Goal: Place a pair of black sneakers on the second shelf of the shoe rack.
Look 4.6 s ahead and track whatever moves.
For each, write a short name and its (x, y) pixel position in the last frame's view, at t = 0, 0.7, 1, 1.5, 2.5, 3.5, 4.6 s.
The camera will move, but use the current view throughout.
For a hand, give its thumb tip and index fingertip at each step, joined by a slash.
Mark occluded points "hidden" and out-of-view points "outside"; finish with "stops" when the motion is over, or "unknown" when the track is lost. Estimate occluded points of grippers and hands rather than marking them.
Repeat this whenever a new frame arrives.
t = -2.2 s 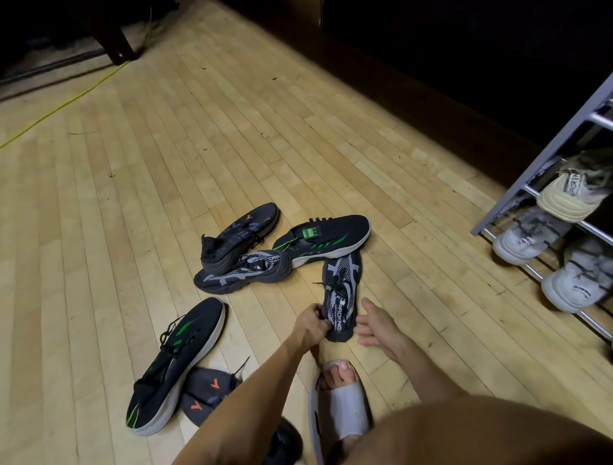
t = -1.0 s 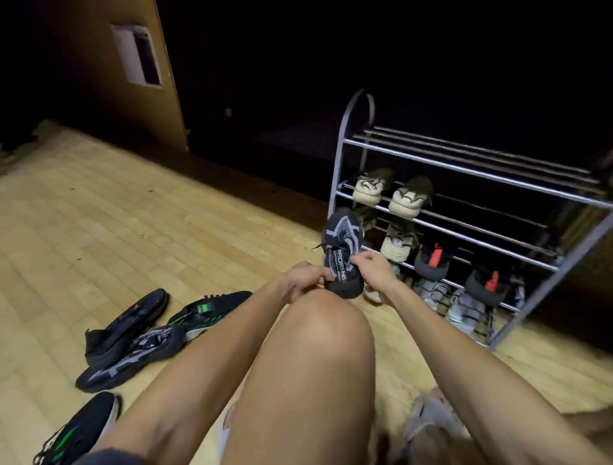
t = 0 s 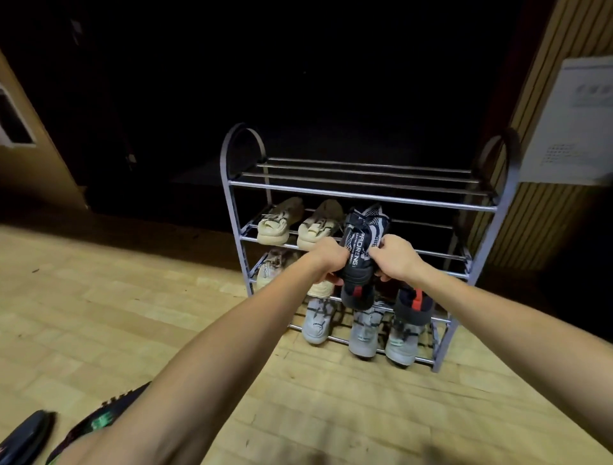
black sneaker with white pattern: (363, 244) (377, 238) stops
black sneaker with white pattern: outside outside outside outside outside outside (36, 463)
left hand: (344, 253)/(349, 258) (363, 243)/(367, 246) (363, 241)/(364, 243) (346, 231)/(350, 231) outside outside outside
right hand: (373, 251)/(377, 261) (389, 235)/(389, 241) (392, 238)/(390, 247) (390, 220)/(388, 231) (47, 308)/(38, 335) (50, 452)/outside (75, 407)/(81, 424)

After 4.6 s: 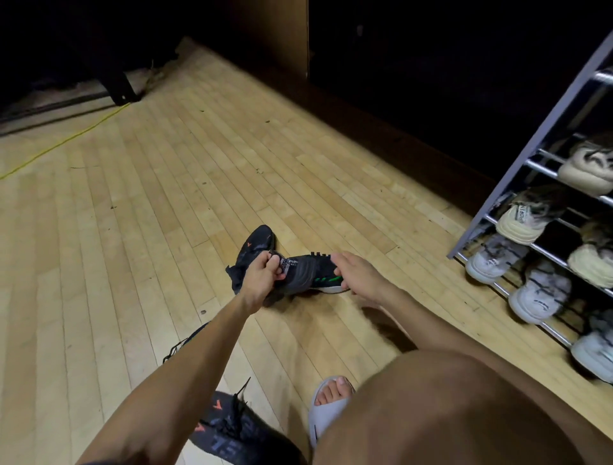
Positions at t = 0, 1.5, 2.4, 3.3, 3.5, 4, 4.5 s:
black sneaker with white pattern: (290, 273) outside outside outside outside outside outside
left hand: (275, 257)/(278, 267) outside outside outside outside outside (554, 102)/(577, 108)
right hand: (334, 253)/(329, 267) outside outside outside outside outside outside

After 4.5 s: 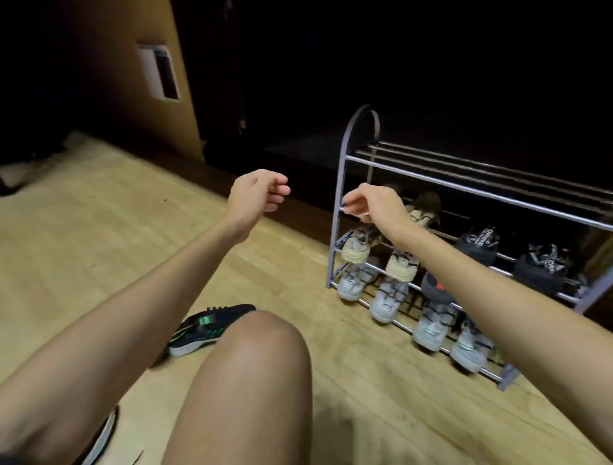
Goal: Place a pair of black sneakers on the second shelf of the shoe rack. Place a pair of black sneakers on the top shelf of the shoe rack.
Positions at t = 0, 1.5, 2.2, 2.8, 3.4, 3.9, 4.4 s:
black sneaker with orange marks: hidden outside outside outside (179, 375) (225, 303) (304, 199)
left hand: (275, 180)/(288, 182) (131, 464)/outside outside outside (158, 374)/(157, 365) (205, 288)/(207, 287) (286, 176)/(296, 175)
right hand: (358, 193)/(343, 204) (182, 378)/(185, 402) (179, 390)/(182, 413) (179, 389)/(180, 413) (190, 353)/(196, 362) (244, 287)/(240, 298) (325, 186)/(329, 202)

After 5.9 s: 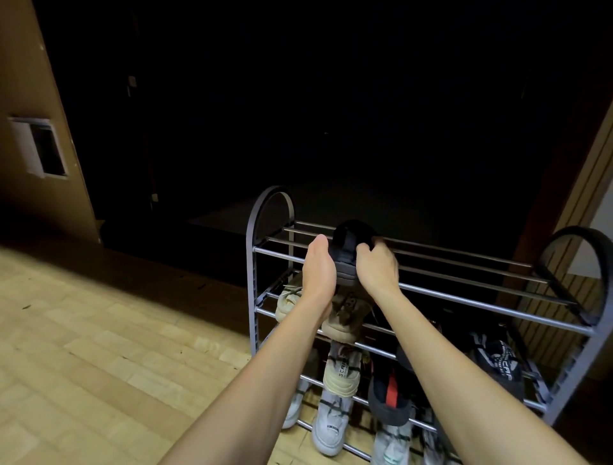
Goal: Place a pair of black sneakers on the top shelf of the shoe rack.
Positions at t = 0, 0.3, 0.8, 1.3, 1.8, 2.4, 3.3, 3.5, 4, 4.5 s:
black sneaker with orange marks: (350, 249) (354, 247) (368, 251) stops
left hand: (323, 238)/(334, 240) (326, 242)/(340, 248) (335, 239)/(341, 247) (339, 247)/(352, 253) (255, 235)/(275, 235) outside outside outside outside outside
right hand: (364, 243)/(369, 240) (362, 247)/(374, 242) (384, 245)/(387, 244) (384, 246)/(387, 241) (359, 232)/(342, 235) (154, 337)/(122, 385) outside outside outside outside

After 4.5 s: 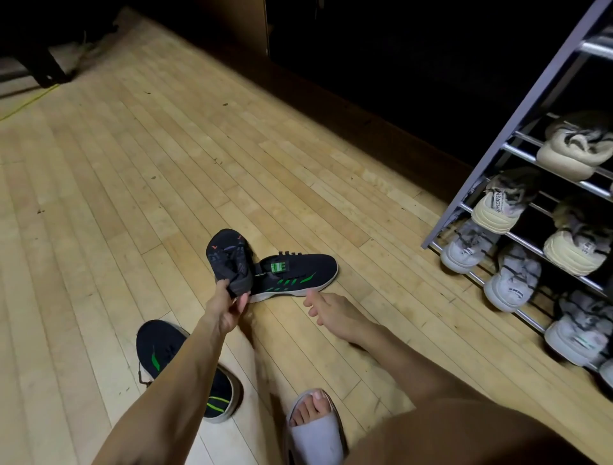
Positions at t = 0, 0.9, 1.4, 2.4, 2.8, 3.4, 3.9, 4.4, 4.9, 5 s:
black sneaker with orange marks: (231, 262) (441, 89) outside outside outside outside outside outside stops
left hand: (233, 278)/(243, 283) (453, 154)/(461, 154) outside outside outside outside outside (501, 0)/(522, 15) (314, 176)/(323, 182) (294, 201)/(301, 205)
right hand: (310, 289)/(303, 306) (522, 122)/(491, 121) outside outside outside outside outside outside/(612, 63) (418, 195)/(406, 192) (391, 221)/(384, 221)

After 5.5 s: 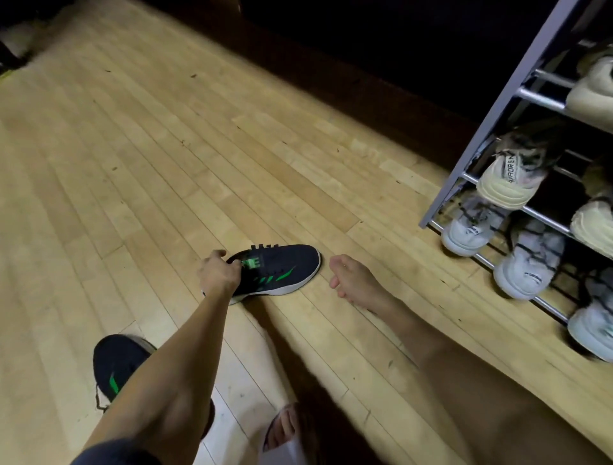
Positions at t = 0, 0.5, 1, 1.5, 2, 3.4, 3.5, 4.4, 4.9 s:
black sneaker with green stripes and tag: (269, 270) (271, 287) (310, 304) (458, 254) hidden hidden hidden hidden hidden
left hand: (234, 260)/(222, 254) (247, 293)/(239, 301) (303, 325)/(311, 320) (415, 298)/(449, 268) unknown
right hand: (333, 261)/(327, 267) (337, 280)/(331, 288) (386, 303)/(378, 316) (497, 271)/(487, 250) unknown

